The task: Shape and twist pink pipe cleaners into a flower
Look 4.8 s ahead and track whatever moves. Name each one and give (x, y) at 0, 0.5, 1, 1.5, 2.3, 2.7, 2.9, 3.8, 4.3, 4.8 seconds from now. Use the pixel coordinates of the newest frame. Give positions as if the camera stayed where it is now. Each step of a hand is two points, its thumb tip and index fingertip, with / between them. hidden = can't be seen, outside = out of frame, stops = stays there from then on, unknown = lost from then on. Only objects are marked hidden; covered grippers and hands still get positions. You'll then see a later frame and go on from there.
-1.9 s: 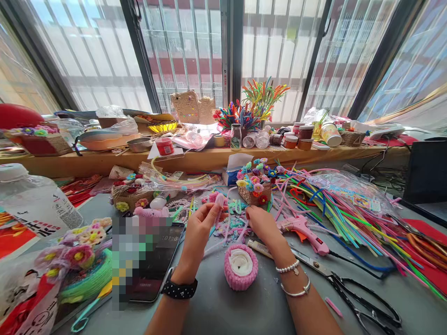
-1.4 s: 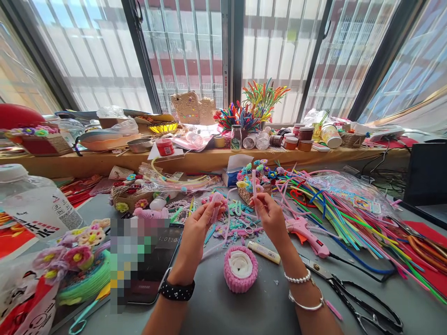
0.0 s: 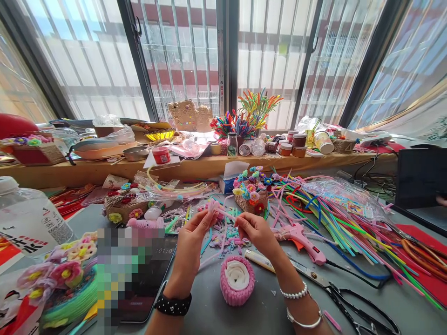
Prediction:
pink pipe cleaner petal bundle: (212, 208) (226, 214) (230, 216) (231, 219) (220, 216) (220, 217) (220, 217) (228, 222) (229, 228) (237, 227)
left hand: (213, 215)/(213, 210) (228, 225)/(228, 223) (229, 226)/(227, 215) (234, 228)/(239, 227) (213, 212)/(214, 226) (220, 218)/(227, 219) (221, 218)/(229, 218) (224, 222)/(228, 238) (235, 237)/(226, 258) (237, 236)/(232, 252)
right hand: (237, 218)/(235, 229) (241, 218)/(241, 232) (237, 220)/(232, 210) (237, 220)/(229, 211) (233, 222)/(234, 213) (235, 218)/(235, 220) (233, 220)/(233, 223) (237, 219)/(233, 215) (233, 221)/(230, 233) (238, 216)/(236, 224)

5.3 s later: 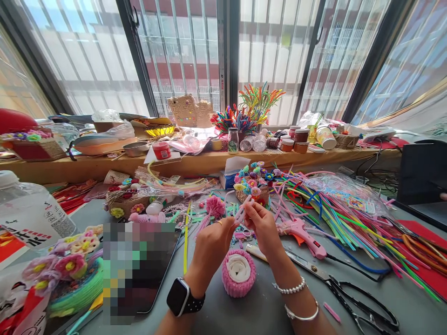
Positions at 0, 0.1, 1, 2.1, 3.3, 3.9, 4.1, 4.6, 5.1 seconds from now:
left hand: (235, 226)/(233, 226) (234, 225)/(232, 227) (233, 227)/(233, 228) (235, 221)/(230, 233) (236, 222)/(237, 238) (238, 227)/(237, 219) (237, 226)/(238, 219) (237, 226)/(238, 237) (234, 220)/(235, 218)
right hand: (246, 205)/(243, 212) (241, 209)/(239, 213) (234, 219)/(238, 225) (235, 219)/(238, 230) (237, 215)/(238, 226) (238, 212)/(239, 224) (239, 212)/(241, 225) (235, 218)/(240, 230) (244, 210)/(247, 214)

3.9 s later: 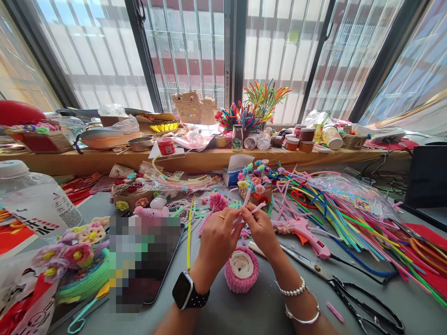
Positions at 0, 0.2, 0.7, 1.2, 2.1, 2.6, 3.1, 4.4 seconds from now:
pink pipe cleaner petal bundle: (242, 214) (243, 213) (240, 215) (237, 210) (236, 208) (239, 218) (231, 223) (231, 214)
left hand: (241, 224)/(241, 215) (240, 222)/(242, 216) (241, 223)/(241, 233) (238, 217)/(239, 215) (235, 211)/(233, 215) (243, 224)/(241, 237) (243, 233)/(235, 249) (233, 217)/(231, 216)
right hand: (242, 208)/(243, 220) (243, 208)/(244, 221) (239, 215)/(244, 227) (249, 206)/(251, 211) (242, 209)/(238, 210) (244, 207)/(242, 203) (233, 221)/(230, 224) (244, 210)/(238, 209)

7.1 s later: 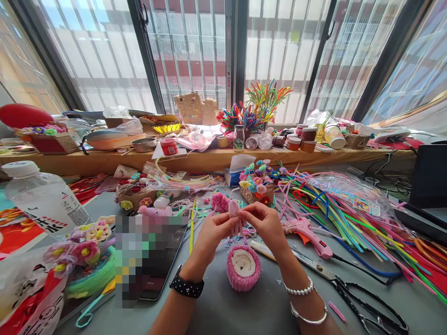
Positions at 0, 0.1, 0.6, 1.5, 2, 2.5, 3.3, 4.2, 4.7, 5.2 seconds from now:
pink pipe cleaner petal bundle: (234, 214) (234, 213) (230, 209) (225, 208) (226, 209) (238, 217) (243, 211) (247, 207) (244, 204) (245, 203)
left hand: (241, 218)/(245, 216) (240, 218)/(244, 215) (238, 215)/(240, 210) (233, 212)/(234, 207) (234, 212)/(236, 208) (242, 220)/(247, 226) (248, 229)/(243, 202) (236, 220)/(246, 207) (239, 218)/(240, 213) (238, 217)/(238, 211)
right hand: (241, 212)/(241, 214) (241, 212)/(241, 214) (240, 213)/(236, 212) (240, 222)/(228, 211) (236, 220)/(228, 213) (238, 211)/(239, 214) (250, 203)/(247, 207) (247, 206)/(246, 206) (243, 211)/(241, 208) (244, 209)/(242, 209)

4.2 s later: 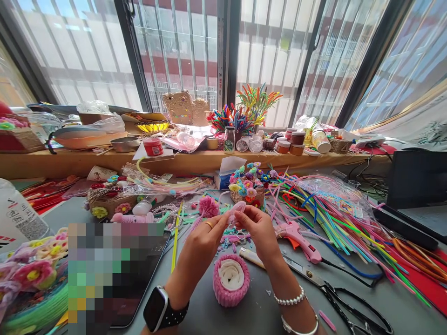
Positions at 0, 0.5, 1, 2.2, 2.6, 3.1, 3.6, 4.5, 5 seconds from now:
pink pipe cleaner petal bundle: (235, 213) (233, 210) (233, 209) (233, 210) (234, 215) (234, 218) (233, 220) (227, 223) (230, 217)
left hand: (224, 228)/(234, 213) (227, 226)/(228, 219) (226, 224)/(225, 217) (226, 224)/(225, 215) (223, 219)/(222, 219) (223, 224)/(221, 226) (223, 222)/(220, 225) (225, 222)/(225, 226) (230, 226)/(232, 228)
right hand: (236, 212)/(235, 212) (231, 218)/(229, 214) (232, 215)/(230, 216) (230, 219)/(227, 215) (227, 225)/(227, 223) (225, 228)/(230, 227) (228, 232)/(227, 220) (234, 222)/(235, 224) (235, 215)/(237, 218)

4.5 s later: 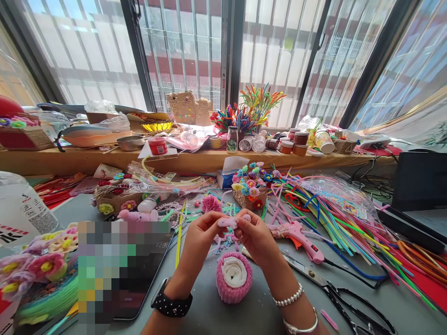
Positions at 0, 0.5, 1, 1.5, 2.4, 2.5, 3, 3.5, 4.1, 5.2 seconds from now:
pink pipe cleaner petal bundle: (231, 221) (233, 216) (228, 215) (223, 214) (218, 214) (220, 215) (222, 216) (219, 214) stops
left hand: (229, 220)/(229, 224) (234, 224)/(235, 226) (231, 221)/(233, 223) (229, 219)/(229, 229) (224, 216)/(223, 227) (226, 218)/(224, 228) (229, 220)/(226, 232) (228, 218)/(225, 232) (225, 216)/(223, 229) (226, 217)/(227, 227)
right hand: (238, 220)/(239, 222) (239, 214)/(241, 217) (235, 215)/(234, 217) (232, 218)/(228, 217) (229, 220)/(222, 217) (230, 220)/(223, 218) (228, 222)/(226, 223) (228, 221)/(223, 224) (226, 224)/(219, 220) (229, 223)/(222, 219)

